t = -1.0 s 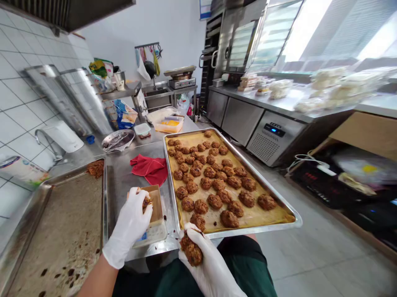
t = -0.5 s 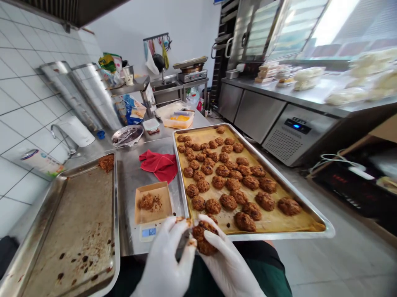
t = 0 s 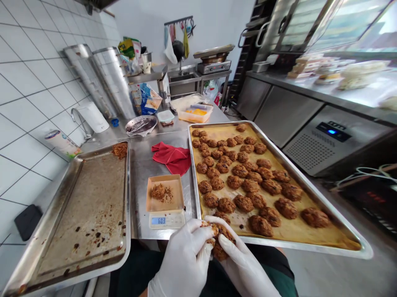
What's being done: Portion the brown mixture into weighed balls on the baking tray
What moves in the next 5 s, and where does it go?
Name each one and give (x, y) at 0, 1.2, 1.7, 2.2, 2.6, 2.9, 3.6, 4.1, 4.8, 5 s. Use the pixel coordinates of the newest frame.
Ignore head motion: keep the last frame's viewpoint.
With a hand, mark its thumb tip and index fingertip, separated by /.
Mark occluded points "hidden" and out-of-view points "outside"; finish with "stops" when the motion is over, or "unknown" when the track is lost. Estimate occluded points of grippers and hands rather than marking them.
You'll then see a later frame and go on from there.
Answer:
small lump of brown mixture: (218, 241) (254, 235) (265, 245) (267, 261) (270, 251) (232, 241) (220, 240) (229, 253) (225, 242) (225, 239)
ball of brown mixture: (158, 192) (164, 197) (179, 209) (209, 199) (230, 192) stops
ball of brown mixture: hidden hidden hidden hidden hidden hidden hidden (182, 218) (169, 199) (169, 199)
left hand: (208, 244)/(220, 235) (178, 189)/(176, 191) (198, 193)/(193, 205) unknown
right hand: (220, 235)/(211, 217) (255, 224)/(245, 213) (268, 237)/(257, 225) (279, 245)/(259, 234) (285, 240)/(266, 219) (238, 239)/(230, 221) (224, 239)/(219, 229) (229, 245)/(220, 236) (232, 231)/(220, 220) (230, 229)/(218, 215)

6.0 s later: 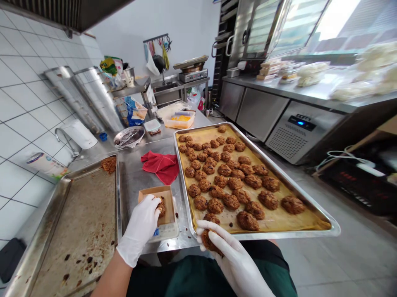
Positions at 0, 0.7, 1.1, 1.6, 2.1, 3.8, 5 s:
small lump of brown mixture: (210, 241) (213, 240) (215, 240) (210, 234) (221, 224) (226, 219) outside
ball of brown mixture: (160, 207) (161, 210) (159, 209) (159, 209) (159, 208) (164, 230) (257, 201)
left hand: (157, 206)/(162, 202) (156, 207)/(159, 209) (154, 206)/(161, 200) (203, 237)/(211, 236) (155, 206)/(160, 198) (173, 223)/(168, 211) (270, 197)/(281, 189)
right hand: (211, 230)/(201, 222) (212, 228)/(203, 221) (214, 229)/(204, 222) (214, 225)/(204, 216) (216, 218)/(212, 212) (223, 210)/(218, 206) (357, 262)/(346, 293)

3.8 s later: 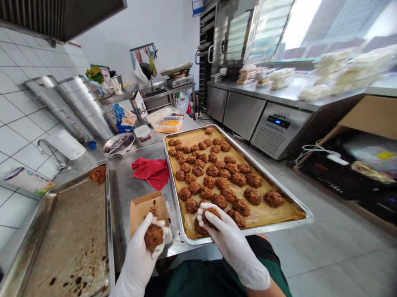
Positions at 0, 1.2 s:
small lump of brown mixture: (210, 219) (321, 292)
ball of brown mixture: (153, 238) (238, 198)
left hand: (160, 229)/(156, 217) (246, 194)/(254, 186)
right hand: (207, 211)/(203, 207) (316, 244)/(311, 275)

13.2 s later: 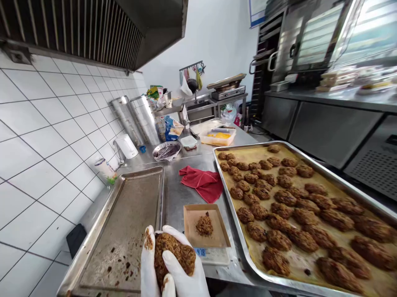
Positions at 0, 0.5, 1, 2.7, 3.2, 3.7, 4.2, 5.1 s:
large lump of brown mixture: (173, 259) (175, 269) (166, 264) (199, 270) (203, 279) (190, 280) (205, 284) (206, 284)
left hand: (182, 286)/(161, 248) (183, 283)/(169, 242) (162, 246)/(153, 239) (187, 275)/(187, 245) (210, 290)/(197, 246) (188, 262)/(191, 270) (196, 283)/(193, 250) (204, 281)/(200, 270)
right hand: (170, 255)/(168, 230) (183, 243)/(170, 231) (185, 293)/(178, 236) unknown

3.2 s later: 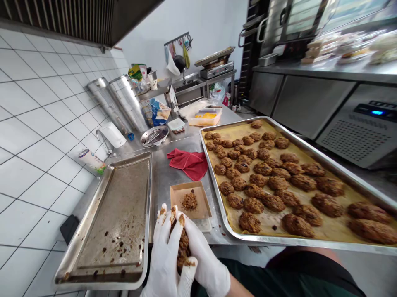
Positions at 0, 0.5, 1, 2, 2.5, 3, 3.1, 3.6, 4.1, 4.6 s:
large lump of brown mixture: (181, 246) (171, 248) (184, 249) (184, 249) (191, 263) (198, 281) (202, 285) (210, 259) (224, 254) (237, 256)
small piece of brown mixture: hidden hidden hidden hidden hidden hidden hidden hidden (168, 234) (194, 200)
left hand: (188, 254)/(177, 218) (170, 233)/(172, 239) (176, 250)/(173, 222) (182, 247)/(179, 238) (196, 270)/(190, 236) (193, 271)/(199, 279) (192, 269)/(199, 269) (193, 262)/(189, 246) (181, 233)/(178, 223) (192, 200)/(197, 201)
right hand: (180, 211)/(174, 214) (179, 219)/(166, 218) (182, 221)/(173, 218) (188, 218)/(169, 225) (190, 227)/(182, 233) (198, 247)/(186, 252) (202, 252)/(191, 250) (214, 255)/(207, 233) (228, 242)/(218, 229) (241, 242)/(230, 232)

